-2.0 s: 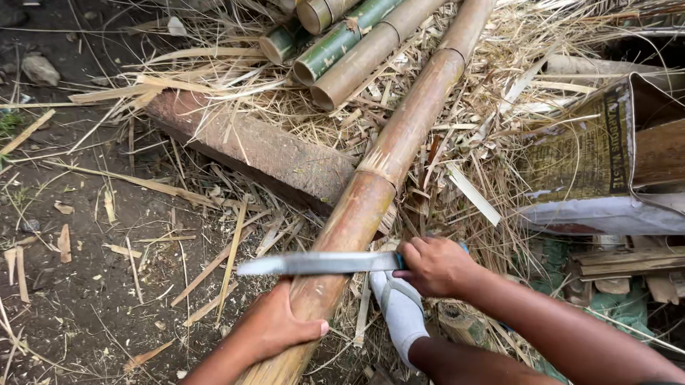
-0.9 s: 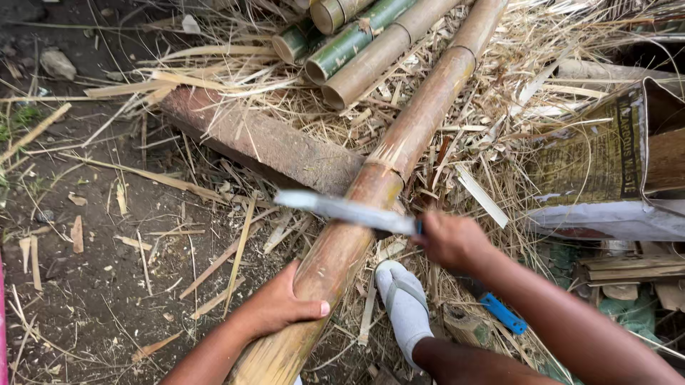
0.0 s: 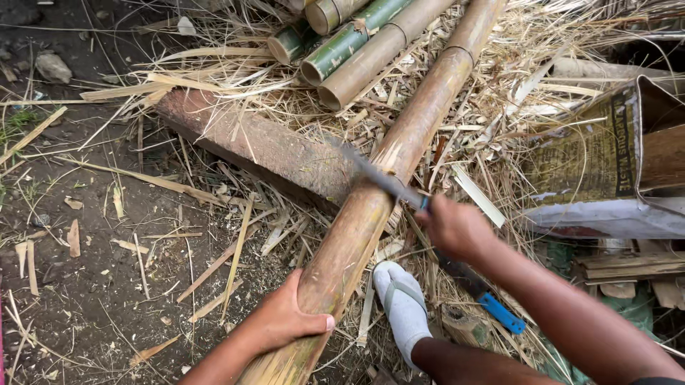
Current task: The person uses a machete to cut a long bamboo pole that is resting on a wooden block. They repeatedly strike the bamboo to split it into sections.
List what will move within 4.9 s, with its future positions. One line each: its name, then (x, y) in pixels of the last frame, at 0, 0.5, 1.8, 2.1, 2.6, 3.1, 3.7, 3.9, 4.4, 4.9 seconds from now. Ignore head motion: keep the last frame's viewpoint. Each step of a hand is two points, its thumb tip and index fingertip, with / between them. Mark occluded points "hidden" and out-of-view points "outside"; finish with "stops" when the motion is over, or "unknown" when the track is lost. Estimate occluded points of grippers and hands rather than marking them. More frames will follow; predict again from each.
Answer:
long brown bamboo pole: (377, 190) (380, 189) (376, 194) (375, 193) (381, 190) (383, 184) (378, 188) (374, 193) (382, 188) (368, 170)
machete with shiny blade and dark handle: (391, 184) (349, 243) (442, 128) (411, 153) (372, 204) (350, 241) (387, 171) (387, 187) (424, 129) (453, 129)
left hand: (334, 322)/(306, 269) (328, 320)/(306, 268) (308, 302)/(318, 278) (335, 329)/(305, 271) (330, 318)/(326, 277) (317, 310)/(320, 276) (317, 305)/(318, 276) (315, 306)/(321, 278) (312, 306)/(318, 278) (265, 350)/(257, 290)
right hand: (419, 213)/(435, 212) (412, 244)/(432, 250) (460, 161)/(472, 175) (446, 194)/(463, 182) (414, 232)/(432, 236) (410, 242)/(427, 243) (421, 206)/(438, 210) (420, 207)/(441, 217) (436, 173)/(450, 183) (462, 175)/(473, 186)

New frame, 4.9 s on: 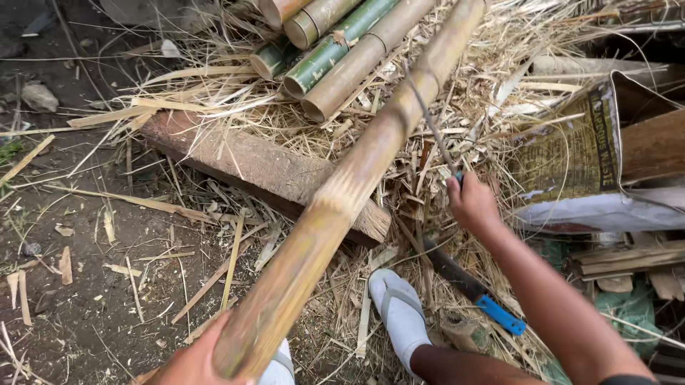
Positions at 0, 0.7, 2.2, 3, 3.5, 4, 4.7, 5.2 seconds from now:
long brown bamboo pole: (353, 180) (337, 201) (344, 201) (347, 198) (338, 200) (340, 197) (338, 197) (332, 198)
machete with shiny blade and dark handle: (437, 134) (372, 209) (306, 294) (319, 254) (332, 196) (452, 67) (310, 275) (335, 177)
left hand: (259, 366)/(251, 305) (288, 334)/(245, 267) (289, 352)/(249, 309) (289, 346)/(250, 306) (287, 347)/(246, 304) (285, 351)/(244, 305) (281, 351)/(241, 304) (275, 355)/(241, 305)
right hand: (449, 178)/(461, 188) (410, 242)/(421, 221) (369, 276)/(389, 270) (384, 264)/(398, 256) (389, 233)/(408, 227) (457, 130)/(472, 137) (378, 258)/(400, 261) (397, 217)/(416, 220)

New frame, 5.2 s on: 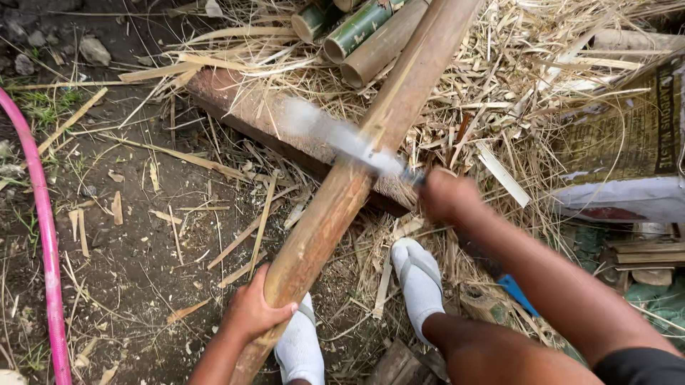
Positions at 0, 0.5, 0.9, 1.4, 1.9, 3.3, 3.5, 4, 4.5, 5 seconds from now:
long brown bamboo pole: (359, 171) (363, 168) (363, 168) (358, 171) (346, 182) (353, 181) (354, 179) (349, 184) (351, 181) (344, 183)
machete with shiny blade and dark handle: (364, 150) (424, 118) (354, 199) (342, 264) (356, 162) (389, 122) (323, 266) (352, 153) (382, 103) (344, 158)
left hand: (296, 312)/(267, 265) (307, 329)/(273, 274) (314, 326)/(274, 278) (309, 322)/(271, 278) (304, 325)/(266, 279) (315, 336)/(278, 286) (315, 332)/(280, 283) (315, 328)/(279, 283) (315, 329)/(277, 282) (311, 320)/(270, 282)
right hand: (423, 192)/(441, 197) (468, 164)/(481, 143) (412, 220)/(433, 220) (406, 245)/(422, 242) (417, 195)/(435, 200) (437, 168)/(454, 170) (390, 240)/(411, 238) (404, 189)/(424, 195) (416, 159)/(438, 165) (392, 193)/(415, 199)

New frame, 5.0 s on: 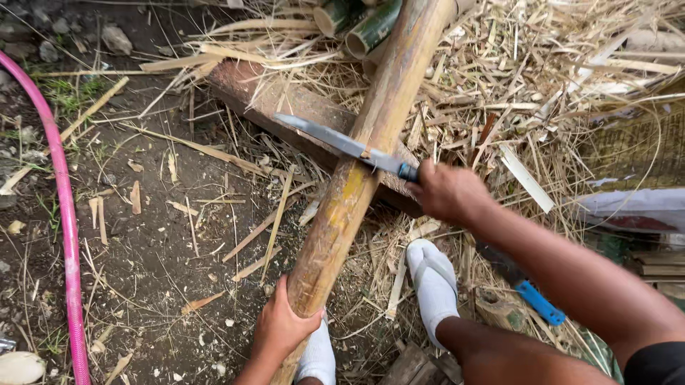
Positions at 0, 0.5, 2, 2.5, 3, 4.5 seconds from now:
long brown bamboo pole: (358, 176) (363, 168) (344, 173) (344, 172) (339, 177) (349, 179)
machete with shiny blade and dark handle: (359, 151) (348, 160) (381, 79) (336, 160) (333, 199) (376, 99)
left hand: (321, 313)/(281, 273) (319, 311)/(285, 269) (313, 309)/(278, 264) (310, 308)/(279, 262) (302, 300)/(283, 256) (326, 318)/(283, 279)
right hand: (407, 188)/(431, 194) (407, 193)/(429, 191) (423, 127)/(446, 132) (399, 191)/(419, 183) (402, 201)/(413, 193) (410, 150)/(436, 153)

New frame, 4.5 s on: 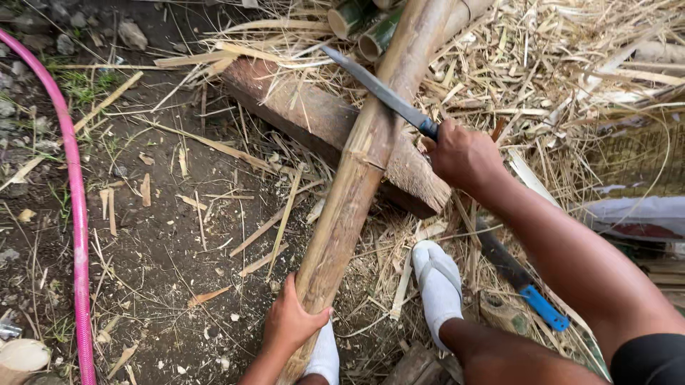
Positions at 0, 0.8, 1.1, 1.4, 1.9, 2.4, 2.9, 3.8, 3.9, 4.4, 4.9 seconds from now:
long brown bamboo pole: (359, 176) (352, 183) (348, 183) (351, 179) (344, 178) (384, 174) (384, 191) (380, 187) (371, 200) (378, 190) (374, 187)
machete with shiny blade and dark handle: (390, 98) (353, 160) (355, 148) (329, 216) (338, 173) (423, 129) (383, 188) (354, 255) (387, 152) (398, 128) (353, 223)
left hand: (329, 312)/(289, 272) (322, 310)/(296, 271) (320, 311)/(293, 269) (329, 309)/(285, 264) (318, 305)/(280, 264) (329, 317)/(311, 263) (326, 314)/(298, 260) (331, 299)/(302, 250) (329, 300)/(301, 250) (330, 304)/(300, 254) (329, 298)/(300, 252)
right hand: (421, 150)/(446, 154) (403, 193)/(423, 189) (416, 178)/(432, 166) (389, 230)/(408, 227) (392, 195)/(413, 199) (464, 173)/(478, 153) (436, 225)/(453, 234) (408, 238)/(430, 238) (426, 194)/(442, 202) (431, 170)/(449, 181) (403, 234)/(421, 229)

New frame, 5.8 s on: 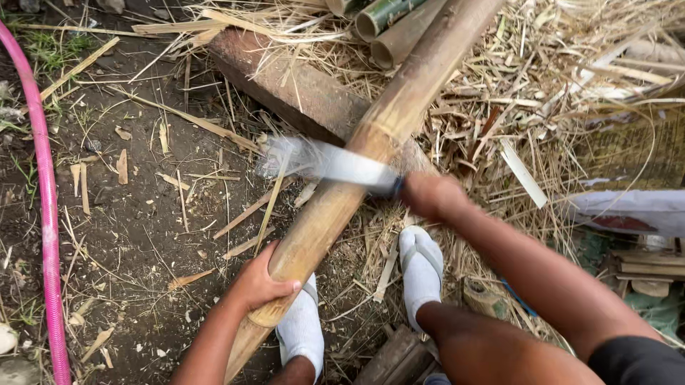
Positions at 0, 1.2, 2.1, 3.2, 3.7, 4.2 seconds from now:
long brown bamboo pole: (347, 184) (327, 185) (355, 208) (361, 202) (360, 204) (364, 197)
machete with shiny blade and dark handle: (348, 168) (412, 155) (391, 171) (420, 132) (400, 155) (362, 213)
left hand: (298, 289)/(278, 244) (298, 266)/(265, 210) (302, 292)/(274, 238) (305, 291)/(278, 240) stops
right hand: (404, 194)/(419, 198) (446, 197)/(462, 184) (441, 209)/(452, 221) (446, 175)/(463, 183) (444, 204)/(457, 212) (426, 221)/(441, 226)

